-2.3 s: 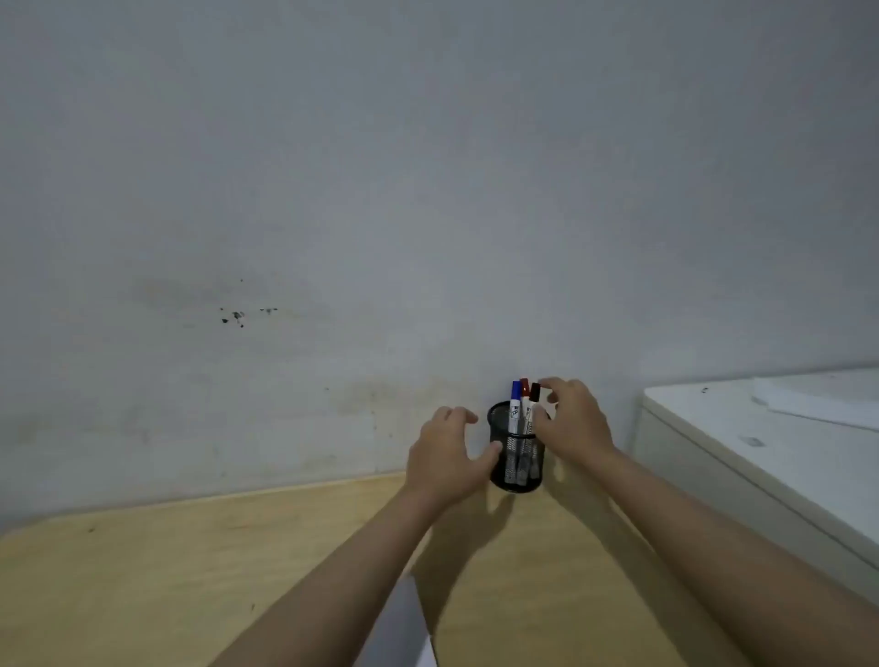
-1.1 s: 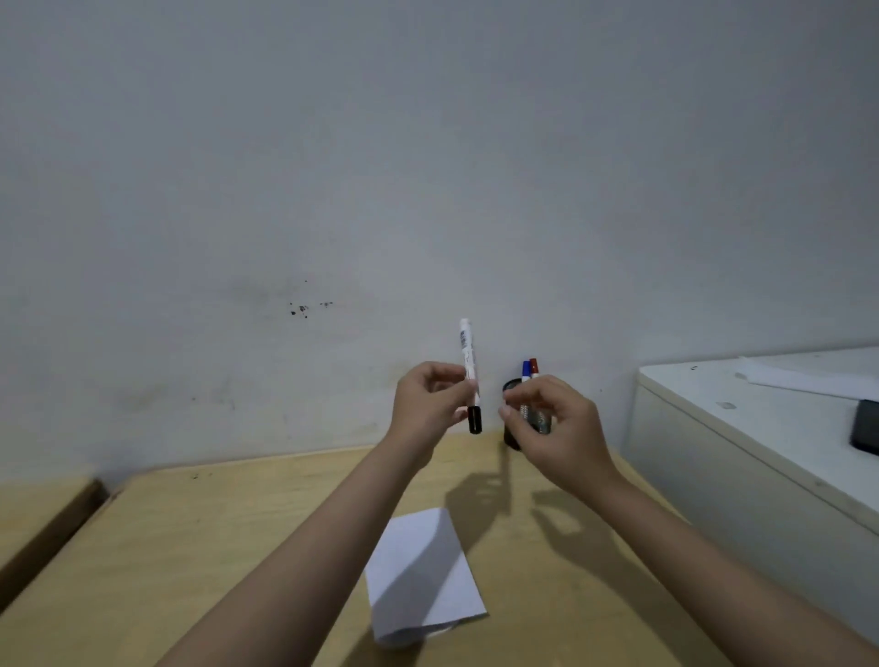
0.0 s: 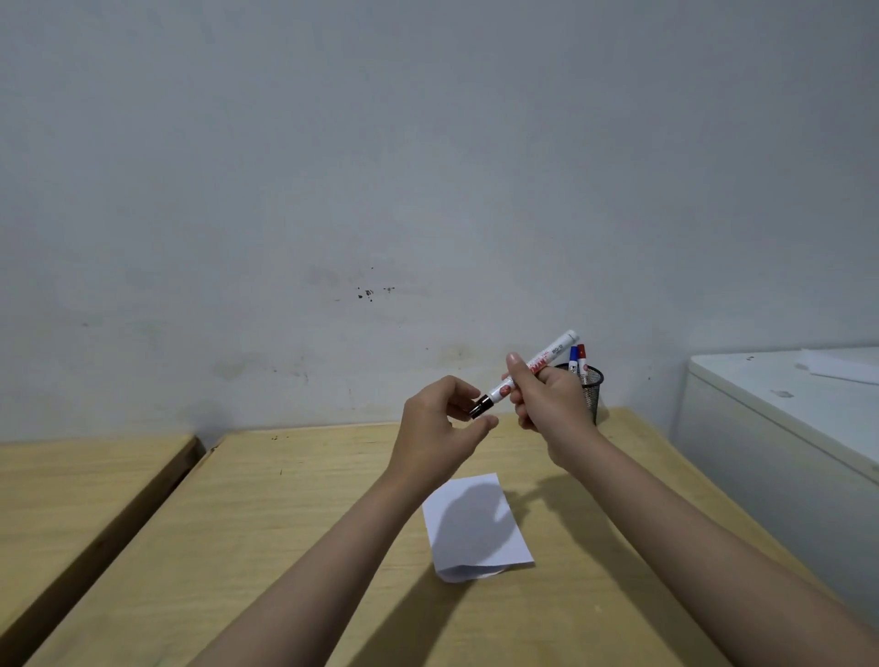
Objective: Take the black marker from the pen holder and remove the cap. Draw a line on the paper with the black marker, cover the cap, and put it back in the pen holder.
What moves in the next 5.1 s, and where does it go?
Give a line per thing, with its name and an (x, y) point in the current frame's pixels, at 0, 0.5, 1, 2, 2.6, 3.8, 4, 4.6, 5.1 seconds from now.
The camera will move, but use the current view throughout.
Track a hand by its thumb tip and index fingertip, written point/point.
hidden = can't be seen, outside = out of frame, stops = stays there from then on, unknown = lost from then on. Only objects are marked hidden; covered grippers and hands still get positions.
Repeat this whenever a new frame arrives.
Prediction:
white marker with black tip: (526, 371) (527, 372) (535, 396) (466, 442) (463, 463) (486, 452) (499, 428) (524, 421) (529, 419)
black marker cap: (481, 406) (472, 406) (413, 442) (417, 464) (417, 464) (417, 464) (415, 462) (447, 425) (455, 426)
left hand: (493, 414)/(482, 401) (482, 407)/(480, 405) (415, 443)/(422, 437) (440, 511)/(423, 486) (432, 512)/(420, 485) (420, 468)/(425, 437) (418, 465)/(427, 462) (440, 426)/(443, 418) (449, 428)/(453, 420)
right hand: (508, 352)/(501, 382) (508, 357)/(501, 386) (518, 384)/(514, 408) (427, 438)/(445, 447) (432, 462)/(449, 470) (463, 431)/(469, 445) (476, 402)/(480, 419) (493, 393)/(501, 420) (487, 396)/(508, 424)

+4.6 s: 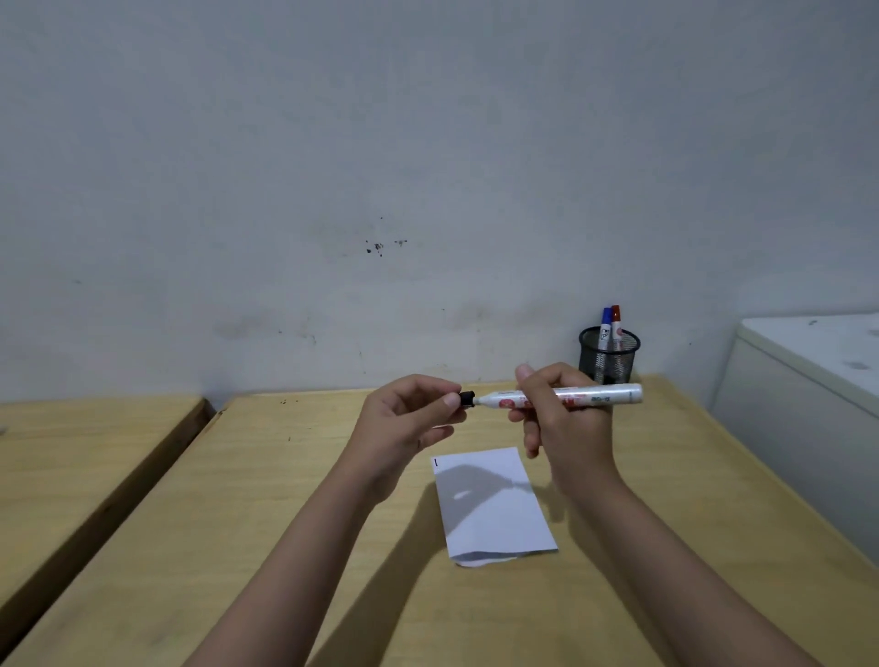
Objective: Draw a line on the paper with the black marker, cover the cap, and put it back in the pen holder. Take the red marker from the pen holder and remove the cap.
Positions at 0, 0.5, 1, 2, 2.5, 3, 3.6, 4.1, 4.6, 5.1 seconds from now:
white marker with black tip: (556, 397) (561, 394) (488, 401) (635, 320) (624, 348) (612, 351) stops
black marker cap: (464, 400) (473, 403) (439, 393) (647, 274) (637, 312) (617, 317) stops
white marker with red tip: (615, 344) (615, 344) (615, 344) (615, 344) (615, 344) (621, 315) (555, 328) (520, 441) (554, 483) (605, 455)
red marker cap: (615, 314) (615, 314) (615, 314) (615, 314) (615, 314) (636, 277) (571, 365) (461, 489) (486, 529) (460, 515)
left hand: (456, 400)/(460, 391) (467, 405)/(472, 396) (439, 384)/(434, 378) (614, 342)/(592, 326) (617, 334)/(600, 325) (616, 340)/(589, 333) (568, 333)/(562, 319) (491, 492)/(477, 460) (490, 536)/(490, 533) (457, 511)/(466, 517)
right hand: (519, 364)/(529, 396) (513, 368)/(538, 402) (482, 400)/(515, 411) (637, 296)/(645, 268) (621, 323)/(623, 285) (633, 280)/(634, 266) (597, 369)/(592, 355) (530, 408)/(529, 440) (517, 487)/(510, 509) (574, 454)/(560, 462)

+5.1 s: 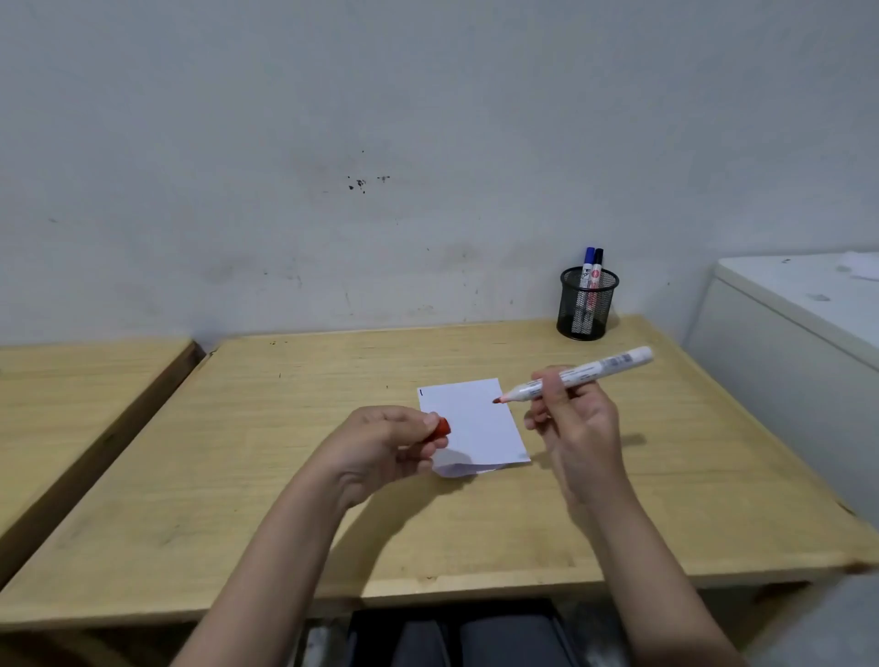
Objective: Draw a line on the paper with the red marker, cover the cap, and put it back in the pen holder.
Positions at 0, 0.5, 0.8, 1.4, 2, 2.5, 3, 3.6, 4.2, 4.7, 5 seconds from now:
white marker with red tip: (575, 375) (562, 357) (542, 353) (465, 365) (460, 367) (463, 367) (484, 356) (520, 303) (531, 306) (469, 307) (500, 321)
red marker cap: (439, 429) (413, 365) (414, 369) (414, 369) (414, 369) (414, 369) (415, 369) (433, 324) (443, 329) (410, 317) (461, 308)
left hand: (437, 426)/(445, 430) (413, 378)/(417, 353) (410, 372)/(404, 350) (439, 413)/(422, 388) (433, 408)/(419, 389) (433, 409)/(420, 389) (424, 373)/(432, 352) (430, 332)/(430, 320) (442, 342)/(442, 326) (419, 318)/(413, 307) (466, 309)/(466, 285)
right hand: (544, 368)/(532, 379) (537, 363)/(529, 368) (500, 347)/(509, 354) (426, 363)/(444, 373) (428, 369)/(446, 376) (437, 375)/(452, 376) (454, 352)/(473, 360) (476, 293)/(497, 311) (459, 298)/(492, 319) (459, 323)/(481, 348) (482, 338)/(482, 305)

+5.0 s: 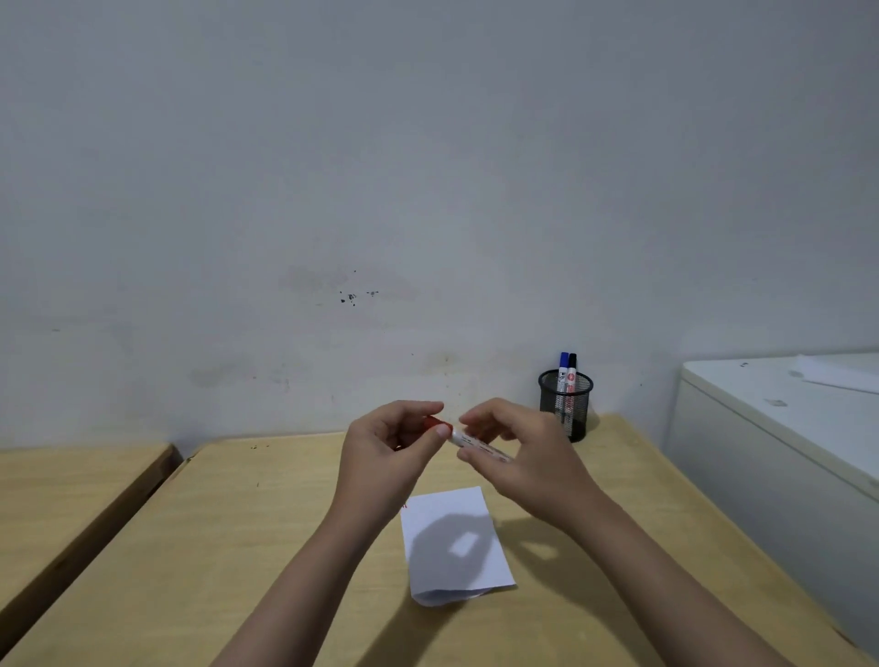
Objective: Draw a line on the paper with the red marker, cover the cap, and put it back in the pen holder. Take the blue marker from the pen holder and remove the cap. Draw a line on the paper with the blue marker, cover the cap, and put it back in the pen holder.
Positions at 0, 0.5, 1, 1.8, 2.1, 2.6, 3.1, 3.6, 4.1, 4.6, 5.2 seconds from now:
white marker with red tip: (474, 444) (591, 342) (582, 381) (576, 391) stops
red marker cap: (438, 426) (615, 306) (588, 355) (581, 360) stops
white marker with blue tip: (560, 391) (560, 391) (560, 391) (561, 383) (558, 372) (515, 394) (492, 542) (518, 564) (540, 546) (526, 494) (453, 475)
blue marker cap: (563, 359) (563, 359) (563, 359) (566, 357) (562, 347) (502, 425) (433, 588) (438, 627) (366, 502) (382, 496) (382, 496)
left hand: (444, 427)/(443, 404) (534, 387)/(524, 373) (559, 378)/(548, 370) (557, 381)/(544, 374) (552, 378)/(545, 371) (506, 408)/(511, 402) (448, 596)/(445, 578) (426, 615)/(448, 627) (371, 510)/(379, 487) (368, 503)/(370, 470) (419, 541)/(406, 511)
right hand: (460, 455)/(459, 423) (598, 323)/(615, 294) (579, 369)/(584, 348) (559, 359)/(566, 350) (559, 352)/(563, 343) (532, 434)/(516, 427) (474, 527)/(473, 557) (479, 561)/(476, 590) (503, 541)/(502, 564) (472, 483)/(489, 508) (416, 470)/(434, 481)

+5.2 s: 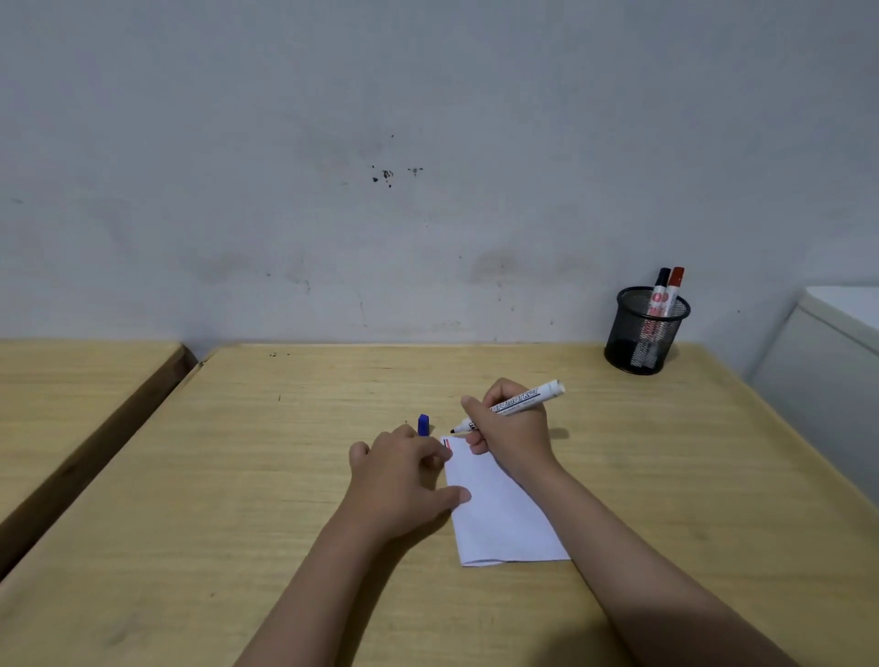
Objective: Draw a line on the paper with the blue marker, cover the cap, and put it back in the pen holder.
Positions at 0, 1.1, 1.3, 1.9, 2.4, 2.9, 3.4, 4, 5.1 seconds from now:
white marker with blue tip: (508, 407) (501, 408) (503, 408) (523, 398) (598, 372) (690, 436) (624, 426) (691, 368) (677, 305)
blue marker cap: (423, 425) (423, 425) (423, 425) (421, 431) (452, 372) (527, 440) (517, 428) (636, 338) (688, 278)
left hand: (472, 484)/(454, 446) (478, 519)/(453, 442) (478, 517)/(455, 441) (433, 431)/(444, 415) (449, 385)/(448, 364) (527, 462)/(524, 428) (514, 432)/(519, 417) (658, 334)/(652, 308) (665, 304)/(639, 303)
right hand: (465, 398)/(489, 414) (467, 417)/(487, 420) (469, 416)/(489, 419) (482, 374)/(499, 392) (543, 321)/(576, 370) (576, 371)/(641, 431) (621, 428)/(611, 485) (666, 373)/(673, 321) (672, 301)/(707, 266)

